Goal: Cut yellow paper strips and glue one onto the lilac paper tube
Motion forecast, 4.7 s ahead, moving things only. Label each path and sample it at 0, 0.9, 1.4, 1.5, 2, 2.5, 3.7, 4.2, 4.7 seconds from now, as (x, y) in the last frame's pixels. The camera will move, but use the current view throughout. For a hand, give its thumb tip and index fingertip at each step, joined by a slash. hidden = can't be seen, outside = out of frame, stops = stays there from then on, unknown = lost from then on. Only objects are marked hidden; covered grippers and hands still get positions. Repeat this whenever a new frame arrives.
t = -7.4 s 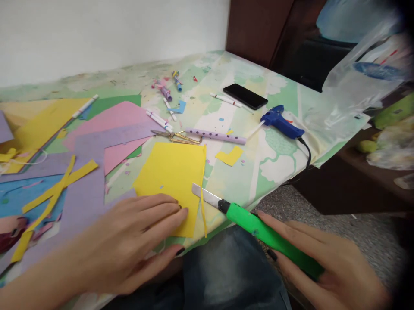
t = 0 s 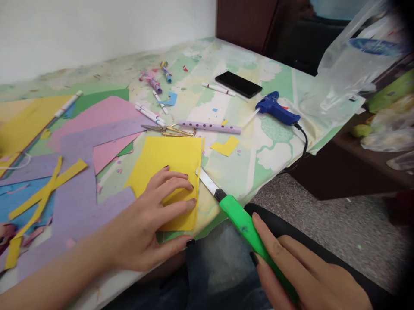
green utility knife: (243, 224) (271, 173) (270, 168) (272, 161) (232, 124) (217, 114) stops
yellow paper sheet with a notched corner: (169, 171) (172, 179) (140, 157) (141, 159) (130, 164) stops
thin yellow paper strip: (199, 177) (199, 177) (199, 177) (199, 177) (196, 194) (48, 167) (80, 163) (97, 149) (83, 135)
left hand: (184, 227)/(200, 209) (153, 172)/(139, 170) (112, 144)/(107, 143) (124, 141)/(115, 135) (197, 164)/(200, 170) (69, 157)/(89, 161) (97, 162)/(105, 167) (92, 161)/(94, 163) (59, 150)/(64, 156)
right hand: (264, 257)/(253, 218) (287, 191)/(284, 167) (287, 191)/(287, 168) (286, 183)/(288, 162) (243, 136)/(243, 120) (118, 131)/(90, 100) (87, 159)/(94, 163) (118, 134)/(119, 135) (123, 118)/(129, 119)

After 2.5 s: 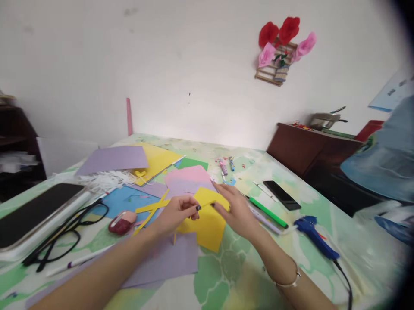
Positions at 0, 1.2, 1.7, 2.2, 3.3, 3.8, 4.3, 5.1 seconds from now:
thin yellow paper strip: (193, 208) (191, 206) (198, 201) (197, 192) (190, 186) (195, 189) (196, 208) (183, 200)
left hand: (200, 207)/(198, 209) (194, 208)/(193, 212) (191, 206)/(191, 207) (184, 193)/(183, 197) (167, 183)/(165, 187) (169, 186)/(165, 190) (192, 208)/(202, 205) (195, 203)/(194, 200)
right hand: (217, 202)/(214, 183) (195, 206)/(193, 208) (208, 198)/(207, 197) (214, 191)/(214, 190) (214, 191)/(213, 193) (223, 186)/(221, 194) (200, 212)/(196, 214) (215, 189)/(218, 184)

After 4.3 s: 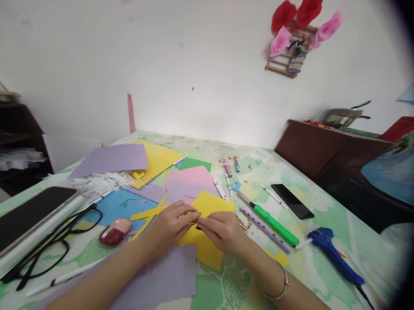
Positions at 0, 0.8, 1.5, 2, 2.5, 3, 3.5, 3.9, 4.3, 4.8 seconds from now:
thin yellow paper strip: (196, 220) (181, 212) (187, 199) (188, 211) (195, 210) (195, 209) (190, 221) (191, 226) (191, 225) (194, 217)
white marker with purple band: (219, 189) (216, 186) (210, 186) (195, 208) (198, 203) (198, 201) (189, 211) (191, 211) (190, 211) (191, 214)
left hand: (191, 219)/(203, 215) (194, 215)/(194, 209) (188, 203)/(186, 208) (193, 210)/(190, 209) (192, 214)/(195, 213) (193, 218)/(194, 216) (194, 213)/(194, 210) (194, 214)/(196, 212) (194, 215)/(194, 213) (194, 218)/(195, 217)
right hand: (200, 225)/(196, 225) (218, 193)/(222, 188) (215, 195)/(210, 197) (200, 214)/(192, 214) (203, 209)/(194, 198) (204, 209)/(196, 198) (201, 216)/(187, 207) (201, 218)/(195, 198) (202, 218)/(193, 205) (202, 214)/(193, 211)

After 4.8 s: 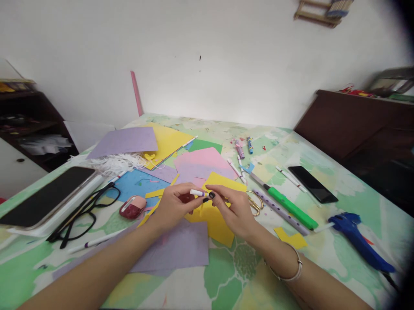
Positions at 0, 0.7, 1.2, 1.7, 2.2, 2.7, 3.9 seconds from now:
left hand: (205, 198)/(206, 197) (206, 199)/(207, 200) (208, 199)/(206, 199) (205, 198)/(204, 200) (204, 198)/(205, 199) (205, 199)/(206, 195) (204, 191)/(206, 187)
right hand: (213, 194)/(204, 192) (208, 197)/(210, 208) (209, 193)/(209, 208) (208, 196)/(209, 202) (210, 193)/(210, 204) (211, 196)/(206, 194) (213, 197)/(204, 195)

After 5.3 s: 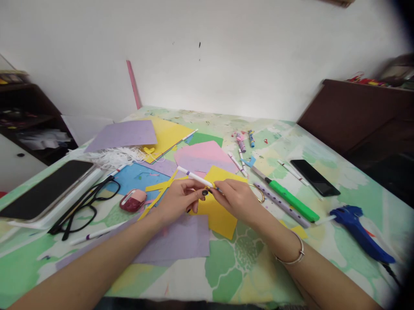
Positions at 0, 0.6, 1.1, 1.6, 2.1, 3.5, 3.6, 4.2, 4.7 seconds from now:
white marker with purple band: (197, 178) (203, 173) (211, 190) (215, 191) (207, 197) (213, 166) (211, 168) (204, 179) (208, 189)
left hand: (209, 192)/(207, 193) (208, 190)/(206, 197) (205, 184)/(209, 187) (205, 185)/(208, 179) (195, 193)/(201, 191) (212, 202)/(219, 208) (211, 201)/(218, 212) (196, 183)/(206, 187) (205, 194)/(207, 188)
right hand: (214, 189)/(216, 194) (213, 186)/(212, 183) (208, 193)/(212, 196) (210, 191)/(210, 193) (212, 197)/(210, 201) (224, 172)/(221, 175) (222, 174)/(220, 176) (215, 185)/(208, 181) (212, 191)/(206, 191)

